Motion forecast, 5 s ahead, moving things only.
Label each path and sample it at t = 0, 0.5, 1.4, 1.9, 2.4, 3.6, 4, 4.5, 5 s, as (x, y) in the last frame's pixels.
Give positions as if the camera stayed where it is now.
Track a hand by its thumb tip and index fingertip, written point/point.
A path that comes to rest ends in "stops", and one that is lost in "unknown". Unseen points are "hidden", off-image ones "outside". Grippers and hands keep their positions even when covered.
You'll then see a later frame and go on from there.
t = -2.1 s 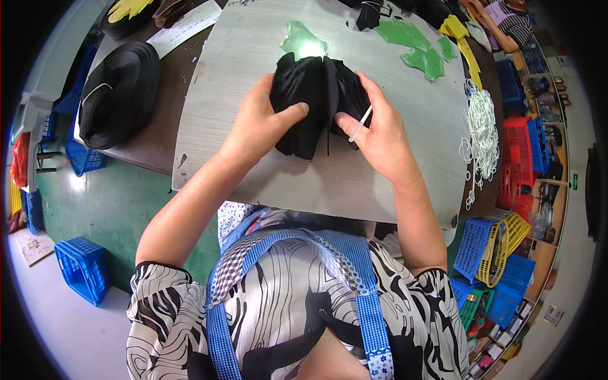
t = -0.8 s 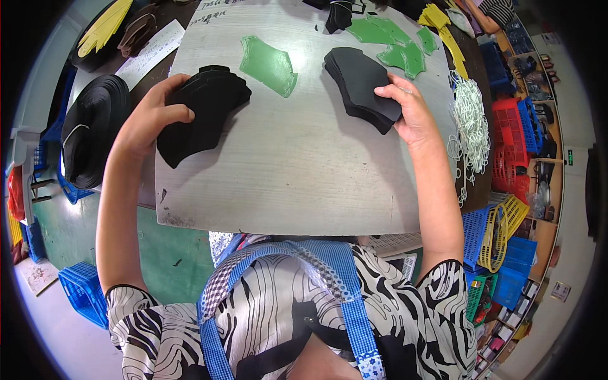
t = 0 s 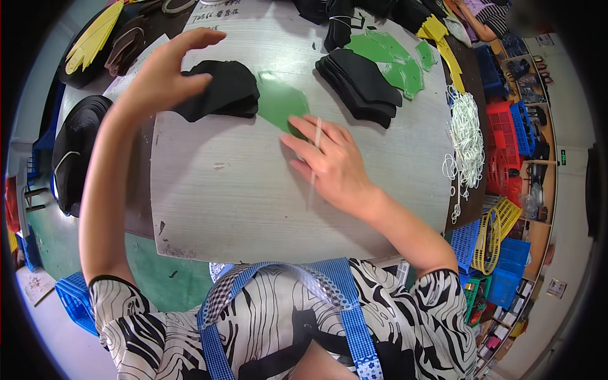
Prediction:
green plastic template: (283, 103) (313, 188) (356, 149) (283, 188) (281, 185) (281, 185) (281, 185) (281, 185) (368, 168)
thin white marking pen: (315, 157) (367, 179) (409, 197) (342, 222) (341, 167) (329, 136) (343, 187) (340, 236) (397, 179)
black fabric piece: hidden hidden (280, 181) (261, 179) hidden hidden hidden hidden (351, 171)
left hand: (195, 78)/(219, 35) (298, 179)/(306, 143) (261, 208)/(270, 202) (302, 238)/(309, 206) (296, 235)/(308, 211) (286, 223)/(301, 207) (284, 223)/(300, 203) (286, 217)/(298, 198) (210, 96)/(206, 73)
right hand: (297, 162)/(288, 141) (340, 172)/(342, 157) (380, 166)/(381, 160) (319, 202)/(324, 190) (319, 163)/(312, 161) (301, 145)/(303, 148) (313, 186)/(319, 185) (306, 236)/(310, 233) (388, 163)/(391, 157)

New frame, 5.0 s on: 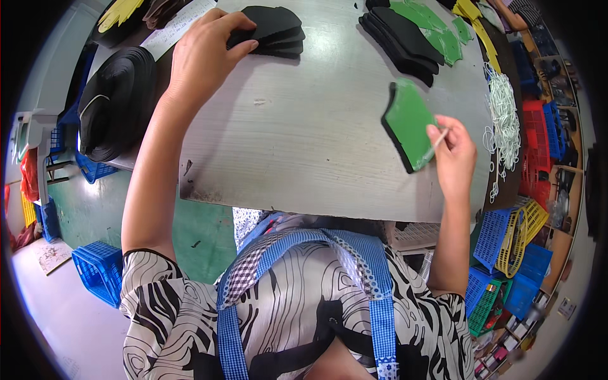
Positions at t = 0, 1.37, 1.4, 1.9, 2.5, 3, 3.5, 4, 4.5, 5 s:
green plastic template: (410, 123) (317, 137) (317, 137) (317, 137) (317, 137) (408, 125) (369, 143) (323, 133) stops
thin white marking pen: (438, 142) (326, 98) (326, 93) (399, 120) (356, 227) (440, 146) (424, 154) (393, 139) (335, 82) (399, 128)
black fabric piece: (391, 131) (405, 122) (405, 122) (405, 122) (405, 122) hidden hidden hidden hidden hidden
black fabric piece: (258, 19) hidden hidden hidden hidden (388, 135) (396, 108) stops
black fabric piece: hidden hidden hidden hidden hidden (262, 22) (325, 148) hidden hidden hidden
left hand: (252, 41)/(250, 19) (338, 199)/(348, 173) (339, 199)/(349, 173) (329, 186)/(344, 166) (319, 177)/(341, 160) (250, 42)/(247, 23) (303, 177)/(313, 170) (341, 200)/(350, 169) (340, 200)/(351, 172) (332, 188)/(346, 169)
right hand: (430, 124)/(433, 119) (303, 113)/(307, 114) (304, 106)/(308, 109) (365, 119)/(364, 126) (339, 204)/(341, 202) (422, 129)/(427, 118) (396, 136)/(396, 131) (366, 120)/(374, 108) (308, 94)/(312, 98) (371, 123)/(367, 130)

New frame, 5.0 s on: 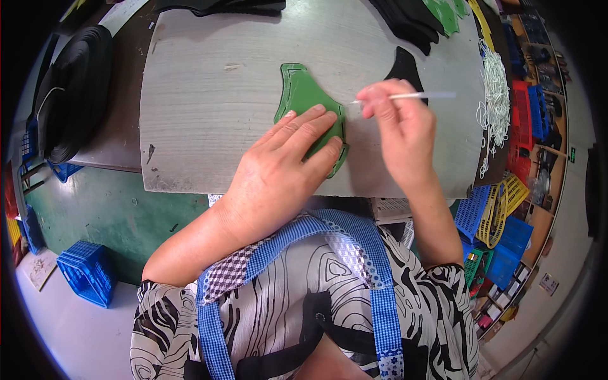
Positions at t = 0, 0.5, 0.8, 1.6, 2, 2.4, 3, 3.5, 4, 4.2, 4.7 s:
green plastic template: (310, 101) (310, 101) (336, 143) (321, 109) (307, 105) (307, 105) (307, 105) (307, 105) (408, 92) (399, 104) (309, 104)
thin white marking pen: (401, 97) (361, 209) (373, 147) (383, 131) (394, 111) (305, 64) (394, 87) (358, 211) (440, 124) (452, 154) (390, 122)
black fabric piece: hidden hidden hidden (287, 88) hidden hidden hidden hidden (393, 111) (411, 81) (411, 81)
black fabric piece: hidden hidden hidden (275, 28) (275, 28) (275, 28) (275, 28) (275, 28) (279, 29) (318, 118) hidden
left hand: (321, 164)/(338, 141) (309, 159)/(332, 136) (316, 142)/(349, 105) (324, 178)/(336, 151) (327, 175)/(338, 141) (328, 175)/(339, 145) (319, 162)/(336, 138) (314, 157)/(332, 131) (276, 113)/(284, 43) (294, 189)/(309, 143) (331, 178)/(342, 146)
right hand: (369, 89)/(363, 97) (330, 188)/(337, 183) (346, 119)/(356, 107) (348, 108)/(351, 106) (368, 73)/(365, 66) (277, 80)/(288, 81) (361, 83)/(356, 94) (331, 185)/(337, 181) (425, 95)/(428, 93) (432, 107)/(426, 103) (358, 101)/(367, 81)

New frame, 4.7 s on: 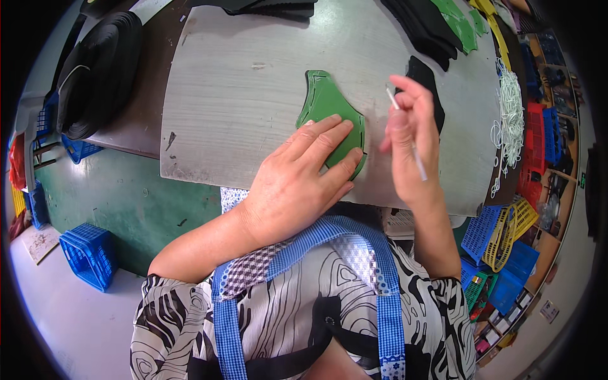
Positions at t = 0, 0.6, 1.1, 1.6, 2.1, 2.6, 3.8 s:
green plastic template: (330, 111) (330, 111) (330, 111) (330, 111) (349, 154) (437, 109) (329, 113)
thin white marking pen: (407, 133) (348, 46) (415, 133) (390, 176) (381, 140) (480, 151) (357, 52)
left hand: (345, 184)/(358, 154) (337, 177)/(357, 154) (334, 175)/(352, 147) (330, 174)/(351, 146) (333, 150)/(367, 100) (254, 19)/(266, 5) (340, 187)/(358, 161)
right hand: (377, 110)/(386, 92) (320, 52)/(329, 59) (390, 121)/(383, 128) (360, 156)/(369, 157) (353, 126)/(362, 111) (464, 121)/(461, 117) (325, 62)/(331, 67)

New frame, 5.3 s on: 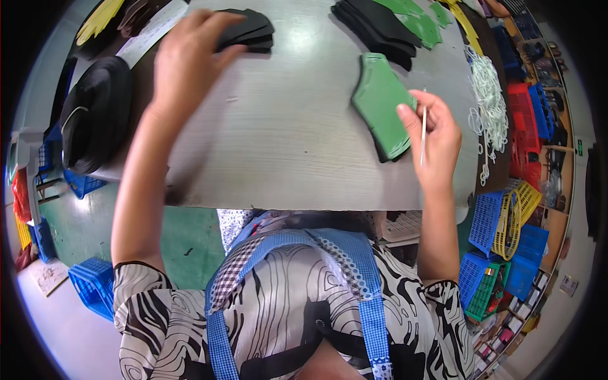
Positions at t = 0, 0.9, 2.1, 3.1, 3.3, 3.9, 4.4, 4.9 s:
green plastic template: (385, 104) (305, 130) (302, 129) (320, 160) (316, 151) (341, 123) (294, 123) (294, 123)
thin white marking pen: (424, 128) (359, 146) (327, 82) (388, 181) (346, 149) (406, 136) (370, 141) (300, 101)
black fabric piece: (369, 128) (382, 103) (382, 103) (382, 103) (382, 103) hidden hidden hidden
black fabric piece: (237, 24) (372, 94) stops
left hand: (233, 43)/(235, 19) (322, 199)/(333, 167) (314, 192)/(328, 169) (302, 178)/(325, 131) (301, 156)/(322, 104) (272, 166)/(284, 160) (320, 190)/(327, 160) (317, 194)/(327, 165)
right hand: (399, 107)/(408, 96) (330, 133)/(336, 126) (299, 89)/(304, 93) (345, 159)/(340, 143) (324, 134)/(335, 119) (374, 114)/(373, 113) (337, 121)/(346, 103) (269, 122)/(278, 123)

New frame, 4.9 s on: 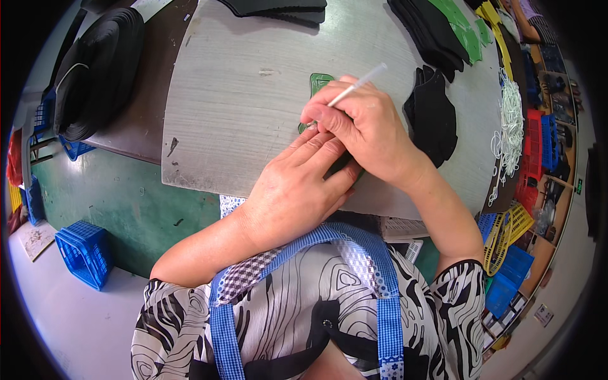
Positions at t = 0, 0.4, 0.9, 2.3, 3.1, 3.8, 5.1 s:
green plastic template: (321, 87) (321, 87) (321, 87) (442, 113) (336, 121) (328, 116) (328, 116)
thin white marking pen: (347, 92) (350, 54) (414, 105) (482, 167) (401, 155) (398, 97) (404, 129)
black fabric piece: hidden hidden hidden (294, 18) (306, 107) hidden hidden
left hand: (342, 193)/(358, 164) (336, 183)/(362, 158) (334, 177)/(354, 159) (267, 38)/(270, 19) (348, 202)/(360, 166) (346, 191)/(359, 163) (335, 175)/(356, 153)
right hand: (309, 109)/(315, 110) (313, 68)/(326, 70) (379, 101)/(374, 111) (470, 128)/(464, 120) (368, 127)/(371, 124) (352, 96)/(343, 106) (369, 124)/(375, 124)

